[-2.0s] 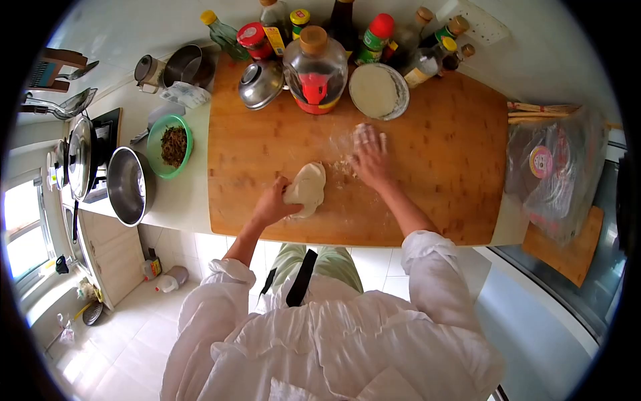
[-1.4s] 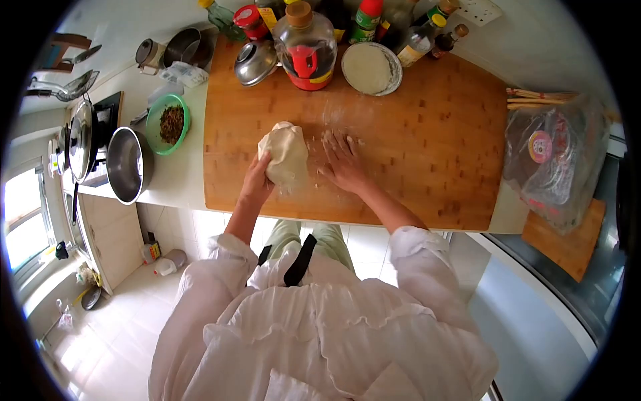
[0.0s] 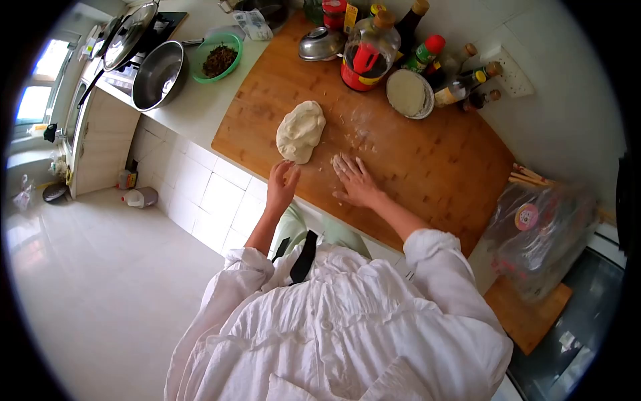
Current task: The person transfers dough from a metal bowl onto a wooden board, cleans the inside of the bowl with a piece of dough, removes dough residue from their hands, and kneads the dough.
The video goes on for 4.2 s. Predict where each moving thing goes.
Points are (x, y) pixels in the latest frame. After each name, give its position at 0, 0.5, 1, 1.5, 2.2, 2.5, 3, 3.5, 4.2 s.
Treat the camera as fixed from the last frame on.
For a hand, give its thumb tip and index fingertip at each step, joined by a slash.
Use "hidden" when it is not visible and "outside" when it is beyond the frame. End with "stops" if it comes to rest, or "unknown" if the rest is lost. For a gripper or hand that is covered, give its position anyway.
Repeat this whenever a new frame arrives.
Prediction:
left hand: (298, 170)/(293, 162) (303, 176)/(298, 169) (301, 177)/(298, 170) (322, 174)/(315, 163) (316, 174)/(312, 165) (316, 177)/(312, 169) (314, 171)/(310, 161) (306, 174)/(302, 167) (297, 113)/(282, 102)
right hand: (334, 189)/(335, 159) (347, 190)/(348, 162) (327, 172)/(338, 143) (336, 159)/(346, 132) unknown

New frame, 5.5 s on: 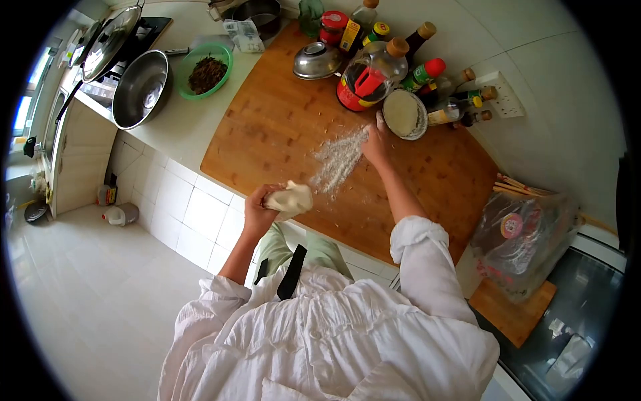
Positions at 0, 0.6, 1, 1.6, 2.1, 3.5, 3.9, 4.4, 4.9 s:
large lump of pale dough: (289, 199) (276, 178) (270, 184) (324, 158) (330, 164) (317, 163) (307, 174) (327, 159) (309, 163)
left hand: (284, 208)/(283, 193) (274, 196)/(269, 163) (263, 193)/(264, 173) (327, 176)/(308, 150) (293, 199)/(297, 155) (318, 123)/(314, 131) (326, 185)/(330, 168) (339, 125)/(347, 126) (322, 144)/(322, 128)
right hand: (371, 135)/(370, 123) (371, 157)/(376, 146) (298, 162)/(302, 138) (349, 171)/(346, 157) (343, 161)/(347, 145) (332, 135)/(331, 139) (322, 193)/(331, 178) (363, 156)/(358, 149) (319, 172)/(332, 170)

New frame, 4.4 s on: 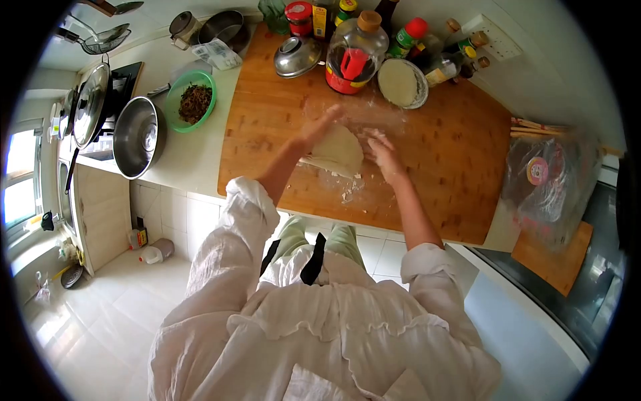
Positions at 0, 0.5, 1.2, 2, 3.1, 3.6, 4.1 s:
large lump of pale dough: (335, 150) (321, 159) (351, 183) (352, 165) (342, 157) (333, 154) (338, 157)
left hand: (338, 114)/(346, 113) (326, 138)/(322, 121) (325, 152)/(328, 162) (364, 125)/(355, 115) (344, 127)/(338, 121) (293, 160)/(280, 136) (326, 148)/(318, 120)
right hand: (371, 138)/(364, 132) (332, 164)/(345, 158) (345, 195)/(341, 186) (371, 135)/(377, 124) (351, 129)/(353, 125) (399, 177)/(411, 166) (364, 174)/(378, 169)

